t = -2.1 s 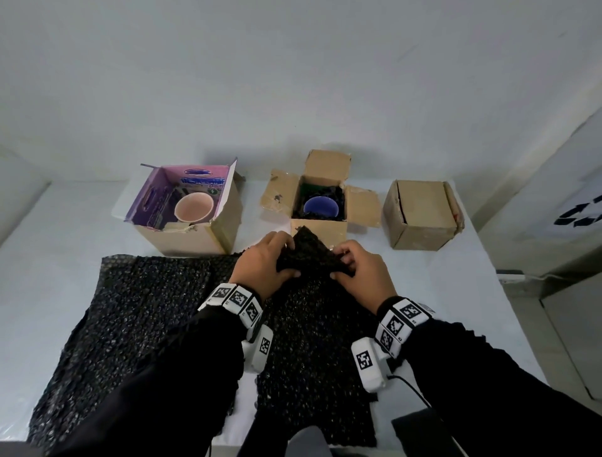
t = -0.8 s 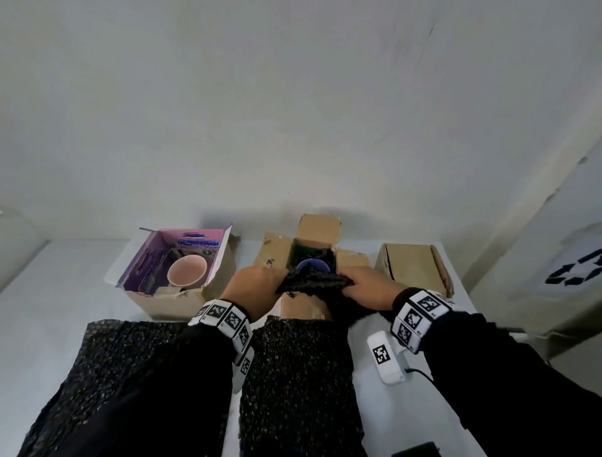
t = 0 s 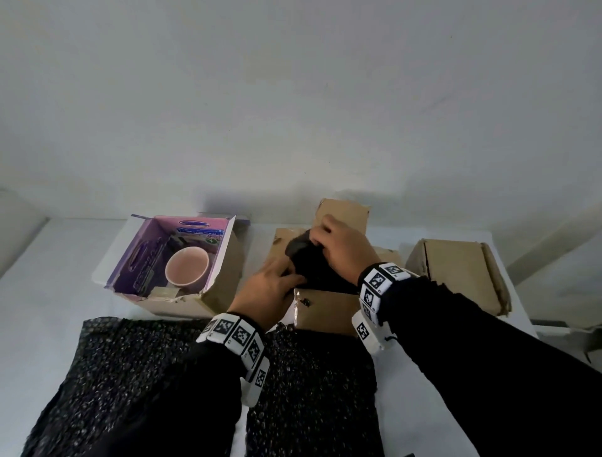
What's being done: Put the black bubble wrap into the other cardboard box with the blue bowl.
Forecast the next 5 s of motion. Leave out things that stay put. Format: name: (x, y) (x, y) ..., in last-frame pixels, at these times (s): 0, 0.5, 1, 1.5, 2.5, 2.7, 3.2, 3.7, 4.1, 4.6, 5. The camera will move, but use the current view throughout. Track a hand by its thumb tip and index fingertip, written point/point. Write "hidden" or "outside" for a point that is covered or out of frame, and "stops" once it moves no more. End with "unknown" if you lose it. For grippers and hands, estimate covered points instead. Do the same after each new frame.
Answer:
black bubble wrap sheet: (313, 263) (314, 262) (315, 271) (322, 266) (320, 278) (314, 274) (318, 266) (325, 246) stops
open brown cardboard box: (327, 281) (327, 276) (328, 280) (329, 279) (322, 280) (322, 279) (327, 272) (328, 266) (327, 268) (329, 277) (330, 275)
left hand: (291, 291)/(303, 282) (309, 283)/(314, 276) (304, 279)/(301, 275) (311, 279)/(303, 282) (310, 290)/(297, 291) (325, 308)/(300, 289) (326, 303)/(303, 271) (314, 306)/(309, 292) (317, 296)/(311, 286) (316, 276)/(314, 263) (322, 270)/(314, 256)
right hand: (324, 247)/(319, 245) (313, 261)/(318, 260) (317, 268)/(305, 263) (336, 279)/(313, 272) (330, 276)/(303, 265) (322, 276)/(301, 270) (332, 268)/(326, 260) (334, 291)/(325, 279) (339, 295)/(332, 288) (338, 267)/(342, 252) (344, 269)/(342, 254)

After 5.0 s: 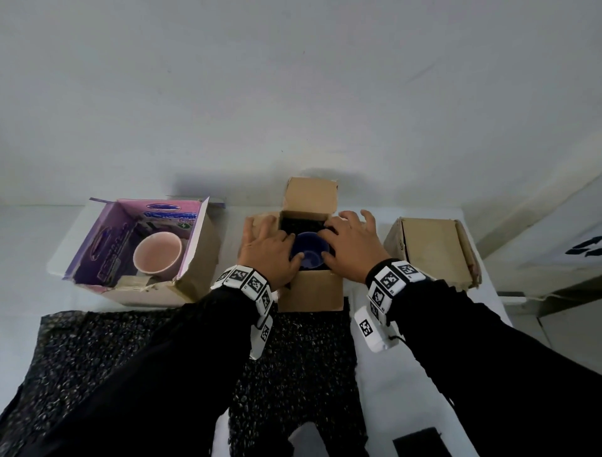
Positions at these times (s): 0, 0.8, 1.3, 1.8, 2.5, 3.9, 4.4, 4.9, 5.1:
black bubble wrap sheet: (299, 382) (289, 421) (291, 424) (304, 354) (319, 242) (319, 266) (329, 263) (327, 265) (314, 265)
left hand: (302, 251)/(293, 238) (270, 373)/(273, 335) (277, 379)/(277, 372) (266, 305)/(276, 290) (291, 252)/(292, 230) (326, 271)/(323, 263) (317, 272)/(316, 265) (314, 275)/(316, 267) (312, 275)/(307, 256)
right hand: (324, 250)/(321, 236) (323, 378)/(317, 369) (306, 368)/(314, 344) (334, 332)/(320, 321) (324, 237)/(334, 233) (328, 249)/(330, 254) (334, 239)/(330, 247) (325, 259)/(337, 260) (325, 262)/(335, 267)

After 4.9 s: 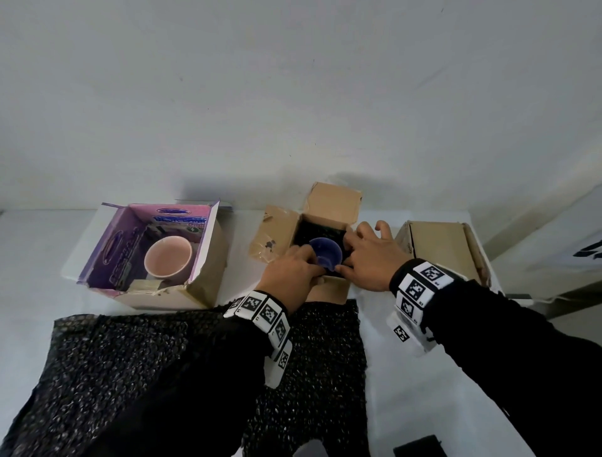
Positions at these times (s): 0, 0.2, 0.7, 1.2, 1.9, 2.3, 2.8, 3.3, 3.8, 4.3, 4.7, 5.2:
black bubble wrap sheet: (337, 269) (323, 269) (314, 269) (319, 272) (316, 275) hidden hidden hidden hidden hidden hidden hidden
black bubble wrap sheet: (315, 379) (315, 379) (315, 379) (315, 379) (315, 379) (315, 379) (315, 379) (315, 379) (315, 379) (310, 401) (310, 401) (318, 327)
open brown cardboard box: (320, 251) (321, 251) (320, 253) (323, 253) (321, 252) (323, 251) (318, 253) (319, 259) (317, 266) (315, 286) stops
left hand: (323, 279)/(325, 270) (321, 279)/(316, 260) (302, 276)/(301, 257) (308, 271)/(308, 266) (305, 295)/(307, 277) (301, 291)/(299, 284) (311, 281)/(297, 275) (314, 252)/(299, 247) (302, 278)/(297, 266) (276, 373)/(281, 329) (289, 360)/(296, 337) (277, 331)/(269, 304)
right hand: (334, 263)/(345, 264) (335, 266)/(344, 271) (318, 276)/(314, 263) (320, 277)/(322, 272) (317, 280)/(323, 275) (321, 281)/(329, 281) (329, 241)/(330, 242) (321, 256)/(322, 232) (351, 268)/(342, 259) (333, 372)/(335, 365) (303, 382)/(314, 353) (336, 324)/(336, 317)

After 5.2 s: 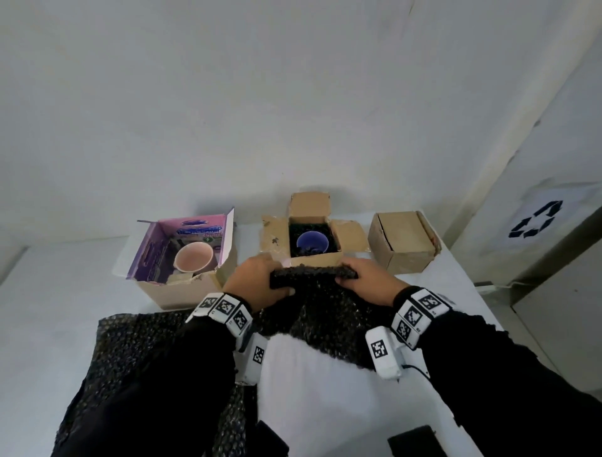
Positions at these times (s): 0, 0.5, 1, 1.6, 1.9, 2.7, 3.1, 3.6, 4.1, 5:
black bubble wrap sheet: (320, 306) (313, 183) (316, 208) (315, 217) (314, 216) (318, 214) (318, 215) (318, 215) (317, 215) (317, 233)
open brown cardboard box: (312, 240) (312, 240) (312, 240) (312, 240) (312, 240) (317, 251) (317, 253) (315, 255) (314, 257) (316, 281)
left hand: (293, 289)/(284, 273) (279, 175)/(274, 156) (302, 238)/(302, 228) (300, 238)/(297, 239) (306, 247)/(298, 240) (302, 252)/(302, 246) (305, 269)/(302, 260) (304, 270)/(305, 262) (301, 267)/(301, 265) (296, 223)/(283, 210)
right hand: (335, 278)/(334, 275) (343, 172)/(344, 165) (339, 225)/(340, 191) (326, 245)/(329, 240) (329, 243)/(325, 237) (322, 259)/(326, 254) (323, 261)/(333, 260) (321, 254)/(321, 254) (323, 257)/(323, 254) (341, 224)/(346, 222)

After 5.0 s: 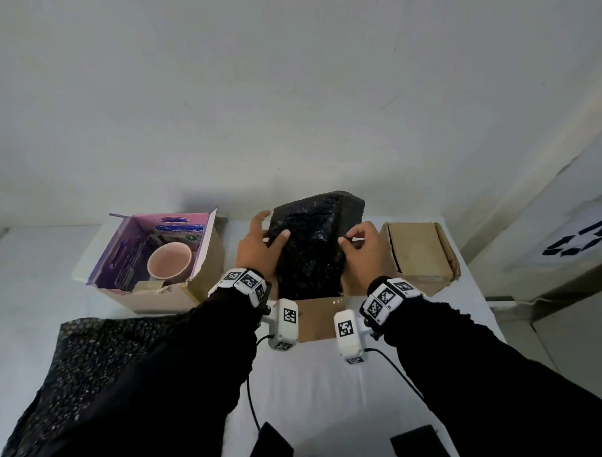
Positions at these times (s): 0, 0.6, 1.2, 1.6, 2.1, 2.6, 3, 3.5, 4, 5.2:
black bubble wrap sheet: (312, 242) (310, 258) (308, 255) (305, 263) (301, 273) (307, 271) (306, 274) (305, 278) (303, 281) (293, 275)
left hand: (286, 232)/(273, 214) (285, 267)/(277, 254) (289, 239)/(286, 233) (292, 262)/(293, 258) (286, 270)/(281, 274) (296, 276)/(287, 266) (300, 274)/(289, 260) (301, 273)/(282, 279) (299, 291)/(280, 288) (269, 286)/(276, 271)
right hand: (341, 236)/(347, 235) (330, 255)/(330, 237) (333, 258)/(319, 219) (328, 262)/(325, 253) (314, 267)/(309, 262) (328, 250)/(322, 254) (316, 263)/(321, 259) (321, 264)/(319, 262) (322, 272)/(319, 273) (286, 300)/(285, 293)

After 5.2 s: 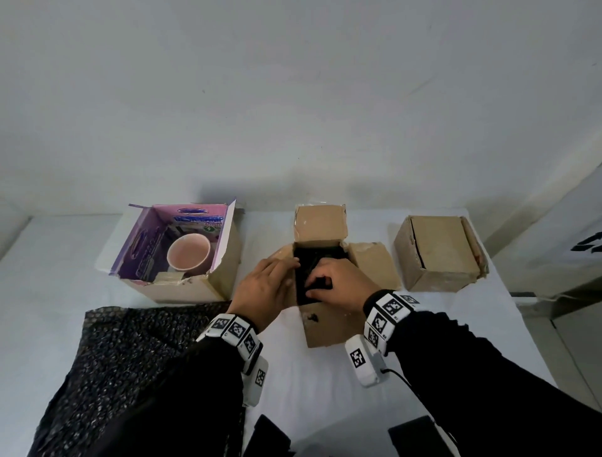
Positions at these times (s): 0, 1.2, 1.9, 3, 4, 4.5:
left hand: (289, 280)/(296, 264) (316, 311)/(290, 299) (315, 312)/(296, 293) (311, 313)/(304, 309) (322, 308)/(295, 293) (289, 272)/(257, 254)
right hand: (306, 294)/(305, 287) (309, 276)/(296, 267) (306, 271)/(303, 263) (334, 305)/(335, 301) (334, 303)/(354, 301) (362, 288)/(387, 268)

